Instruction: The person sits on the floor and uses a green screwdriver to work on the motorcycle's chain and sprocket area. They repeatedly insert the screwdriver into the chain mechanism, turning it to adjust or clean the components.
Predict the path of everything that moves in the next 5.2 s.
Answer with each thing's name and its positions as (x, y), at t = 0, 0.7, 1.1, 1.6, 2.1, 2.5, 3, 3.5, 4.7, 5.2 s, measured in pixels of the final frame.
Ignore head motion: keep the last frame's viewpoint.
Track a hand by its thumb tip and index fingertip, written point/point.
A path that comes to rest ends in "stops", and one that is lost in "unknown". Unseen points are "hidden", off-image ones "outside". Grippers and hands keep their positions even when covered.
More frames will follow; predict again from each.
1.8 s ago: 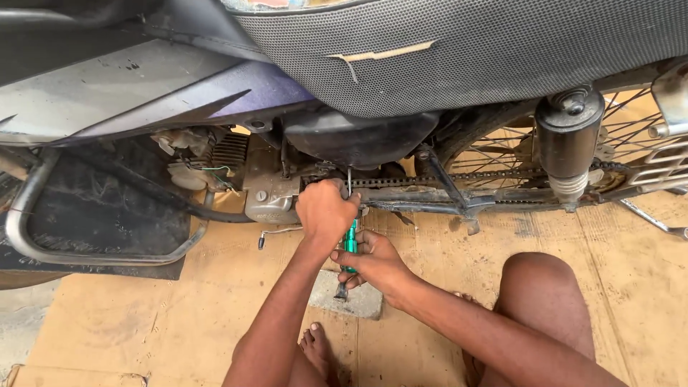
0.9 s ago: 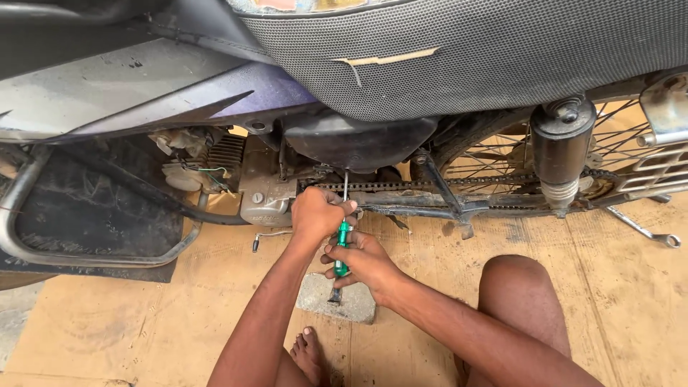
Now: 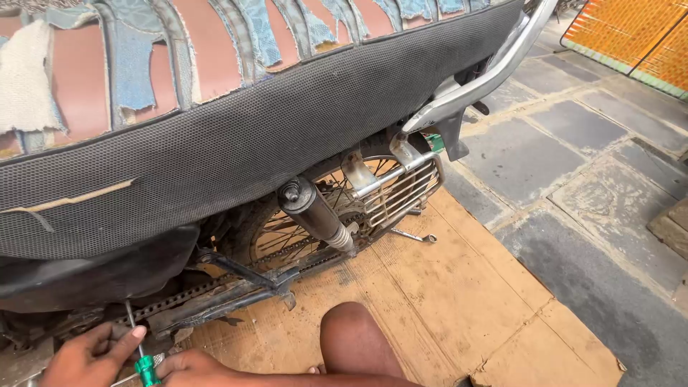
green-handled screwdriver: (143, 363) (149, 354) (147, 358) (140, 373) (142, 365) (143, 365) (146, 363) (145, 361) (157, 352) (152, 361)
left hand: (140, 332)/(135, 346) (150, 325)/(146, 339) (148, 330)/(136, 343) (143, 334)/(120, 348) (143, 332)/(126, 331) (148, 328)/(128, 330) (153, 327)/(125, 348) (156, 321)/(130, 340) (156, 317)/(153, 331) (152, 321)/(130, 334)
right hand: (166, 384)/(160, 385) outside/(141, 371) (141, 386)/(151, 381) outside/(152, 381) outside/(151, 383) (134, 386)/(152, 382) outside outside (145, 386)/(155, 380) (145, 382)/(146, 383)

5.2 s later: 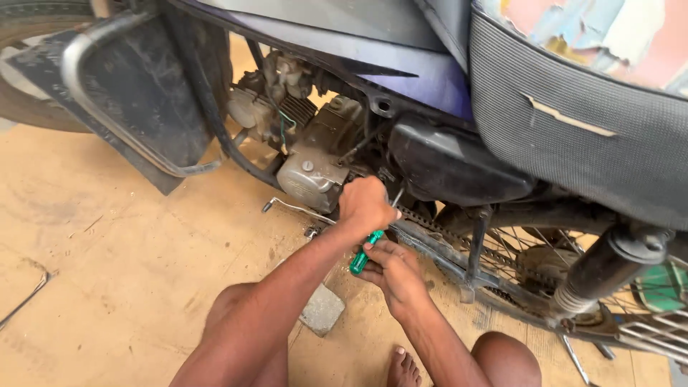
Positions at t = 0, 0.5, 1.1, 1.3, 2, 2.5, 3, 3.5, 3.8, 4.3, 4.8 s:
green-handled screwdriver: (376, 234) (377, 234) (374, 234) (373, 234) (370, 227) (383, 229) (381, 234) (370, 237) (375, 234) (382, 238) (361, 226)
left hand: (397, 212)/(379, 205) (393, 215)/(378, 215) (395, 212)/(383, 215) (394, 210)/(381, 213) (390, 204)/(391, 220) (391, 205)/(391, 218) (401, 209)/(391, 219) (389, 202)/(384, 214) (392, 200)/(386, 212) (394, 202)/(386, 215) (383, 200)/(380, 217)
right hand: (367, 242)/(362, 242) (369, 239)/(360, 242) (366, 236)/(362, 245) (368, 233)/(360, 238) (372, 225)/(362, 218) (388, 224)/(373, 232) (381, 233)/(370, 236) (387, 239)/(363, 245) (390, 230)/(368, 237) (382, 242)/(383, 239) (371, 229)/(355, 225)

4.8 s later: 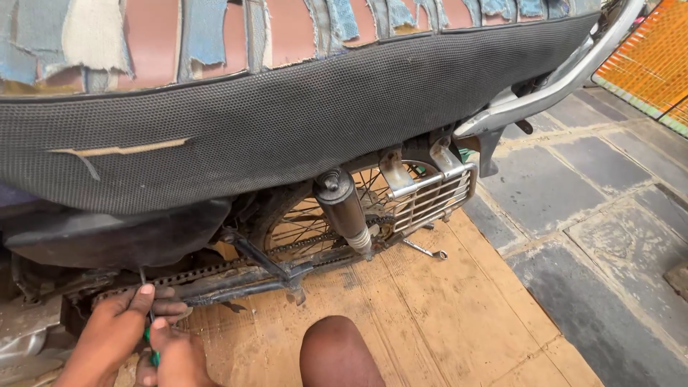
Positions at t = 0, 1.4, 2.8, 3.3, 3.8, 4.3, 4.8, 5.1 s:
green-handled screwdriver: (151, 328) (167, 310) (154, 322) (167, 322) (170, 323) (170, 325) stops
left hand: (151, 286)/(169, 300) (167, 282)/(154, 298) (149, 270)/(149, 278) (151, 273)/(144, 280) (155, 275)/(148, 284) (158, 279)/(132, 297) (158, 279)/(132, 295) (160, 280)/(134, 303)
right hand: (167, 320)/(145, 332) (157, 319)/(159, 333) (156, 310)/(145, 352) (158, 319)/(149, 352) (160, 321)/(152, 354) (159, 321)/(150, 357) (156, 327)/(148, 361) (157, 327)/(151, 359)

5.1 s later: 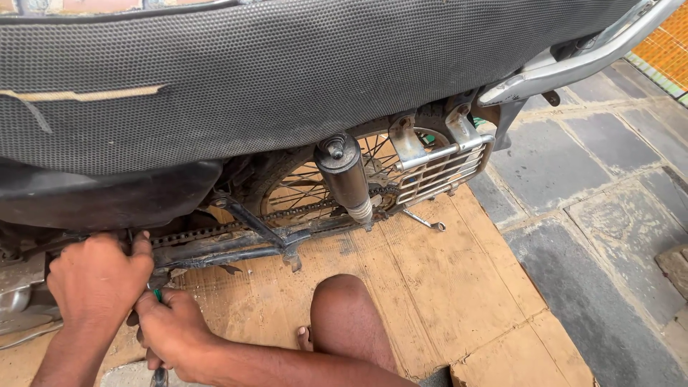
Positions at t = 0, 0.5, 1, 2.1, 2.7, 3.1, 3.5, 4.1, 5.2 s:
green-handled screwdriver: (157, 292) (154, 294) (152, 295) (143, 294) (148, 300) (139, 299) (145, 294) (145, 301) (143, 303)
left hand: (147, 241)/(120, 263) (150, 256)/(154, 271) (153, 251)/(156, 264) (156, 248)/(131, 262) (159, 256)/(128, 267) (140, 264)/(148, 267) (153, 269)/(157, 271) (155, 270)/(144, 279) (153, 287)/(144, 287)
right hand: (142, 290)/(137, 321) (131, 309)/(150, 322) (133, 314)/(133, 319) outside/(167, 368) (147, 377)/(141, 339) outside/(125, 350) (141, 386)/(136, 349) (139, 379)/(152, 318) (137, 379)/(127, 337)

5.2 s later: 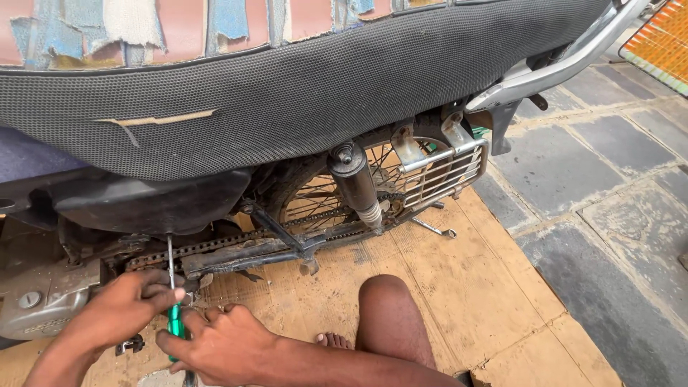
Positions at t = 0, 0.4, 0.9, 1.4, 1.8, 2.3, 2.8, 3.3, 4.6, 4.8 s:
green-handled screwdriver: (174, 305) (182, 297) (181, 299) (182, 306) (189, 291) (189, 290) (141, 289) (124, 278) (108, 285) (98, 298)
left hand: (182, 290)/(174, 291) (186, 298)/(185, 287) (197, 298)/(170, 294) (201, 289)/(168, 287) (192, 289)/(187, 276) (207, 283)/(182, 283) (114, 233)/(133, 240) (93, 240)/(101, 225) (98, 243)/(117, 246) (100, 245)/(102, 254)
right hand: (171, 373)/(162, 335) (210, 357)/(172, 339) (186, 365)/(176, 330) (196, 356)/(197, 332) (198, 360)/(180, 326) (199, 347)/(187, 323) (180, 337)/(150, 318) (142, 335)/(118, 311) (81, 380)/(80, 339) (65, 363)/(75, 313)

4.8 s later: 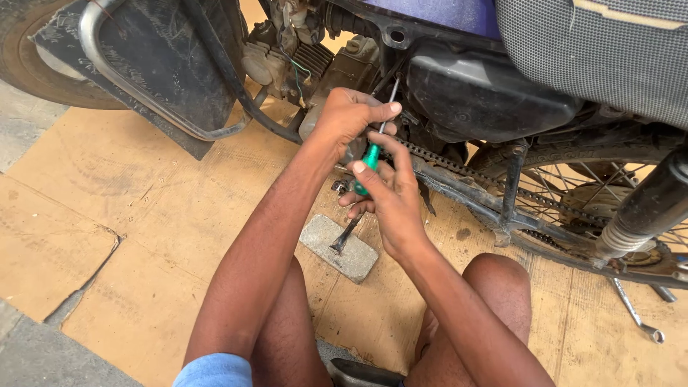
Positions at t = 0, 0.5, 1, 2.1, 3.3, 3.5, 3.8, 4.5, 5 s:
green-handled screwdriver: (377, 142) (371, 135) (377, 135) (374, 136) (366, 133) (356, 154) (361, 135) (367, 128) (369, 128)
left hand: (396, 106)/(389, 113) (396, 105)/(376, 115) (384, 108)/(390, 111) (391, 104)/(381, 110) (389, 103)/(364, 112) (380, 83)/(361, 85) (381, 124)/(375, 120) (412, 193)/(394, 163) (419, 204)/(419, 158)
right hand: (354, 168)/(366, 141) (354, 173)/(359, 174) (378, 170)/(353, 154) (366, 166)/(355, 149) (364, 148)/(345, 171) (363, 149)/(347, 169) (362, 161)/(349, 168) (375, 153)/(370, 146) (399, 133)/(382, 136)

